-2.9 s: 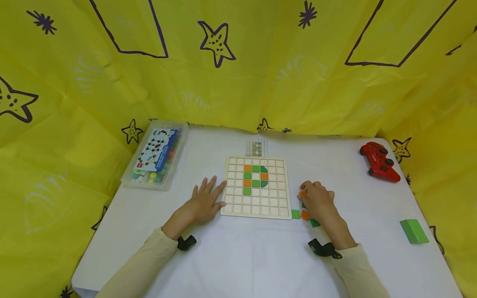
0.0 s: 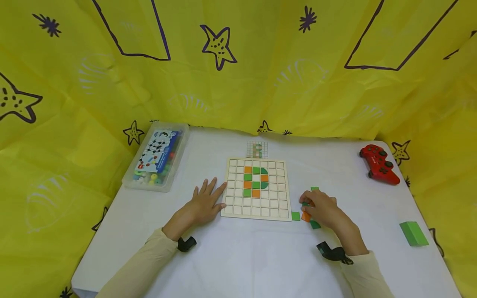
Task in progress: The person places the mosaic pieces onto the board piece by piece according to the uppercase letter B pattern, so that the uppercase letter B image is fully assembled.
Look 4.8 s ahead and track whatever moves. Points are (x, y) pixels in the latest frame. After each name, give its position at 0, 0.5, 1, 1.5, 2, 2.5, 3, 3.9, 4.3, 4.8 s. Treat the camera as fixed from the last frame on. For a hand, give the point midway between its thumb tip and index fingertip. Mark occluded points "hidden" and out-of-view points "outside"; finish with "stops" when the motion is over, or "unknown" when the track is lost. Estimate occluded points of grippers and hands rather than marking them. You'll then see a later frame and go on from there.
dark green quarter-circle tile: (305, 206) (302, 199) (299, 198) (298, 195) (297, 193) (270, 191) (266, 192) stops
right hand: (304, 207) (303, 200) (300, 199) (302, 197) (299, 193) (273, 194) (266, 197) (307, 197) (315, 204) (310, 201)

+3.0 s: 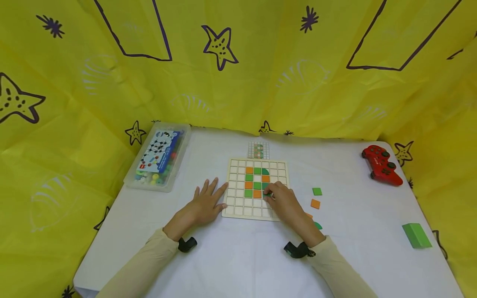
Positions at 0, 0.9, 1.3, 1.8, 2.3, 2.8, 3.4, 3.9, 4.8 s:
orange square tile: (315, 204) (315, 204) (315, 204) (309, 200) (288, 191) (253, 199) (247, 202) stops
right hand: (267, 198) (309, 198) (316, 205) (312, 201) (291, 191) (255, 202) (251, 205) (303, 188) (316, 187)

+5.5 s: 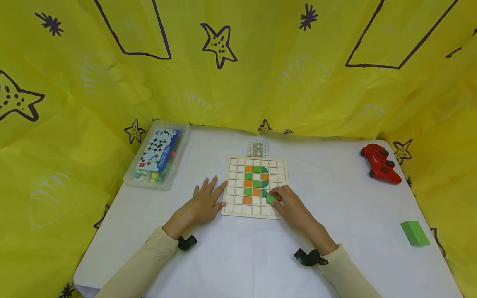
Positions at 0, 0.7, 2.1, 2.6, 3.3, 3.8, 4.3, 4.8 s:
green square tile: hidden hidden (296, 214) (296, 212) (266, 204) (248, 209) stops
right hand: (275, 199) (271, 205) (299, 215) (300, 213) (269, 206) (251, 212) (253, 213) (301, 208)

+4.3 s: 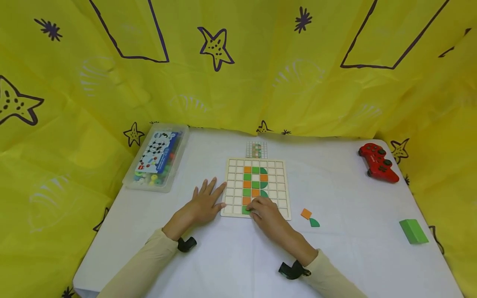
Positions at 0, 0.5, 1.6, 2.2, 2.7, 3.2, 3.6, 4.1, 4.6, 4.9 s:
orange square tile: (306, 214) (306, 214) (304, 207) (267, 205) (255, 210) stops
dark green quarter-circle tile: (314, 223) (314, 223) (314, 223) (314, 223) (314, 223) (314, 223) (314, 221) (312, 214) (310, 215) (306, 212)
right hand: (252, 214) (300, 208) (309, 209) (270, 206) (258, 215) (270, 215) (309, 219) (312, 215) (313, 218) (310, 215)

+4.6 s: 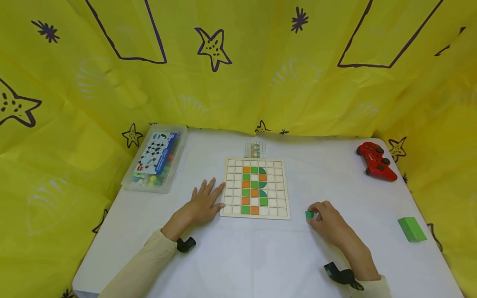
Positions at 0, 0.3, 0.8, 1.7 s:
dark green quarter-circle tile: (309, 214) (305, 212) (287, 208) hidden
right hand: (312, 218) (308, 215) (291, 210) unknown

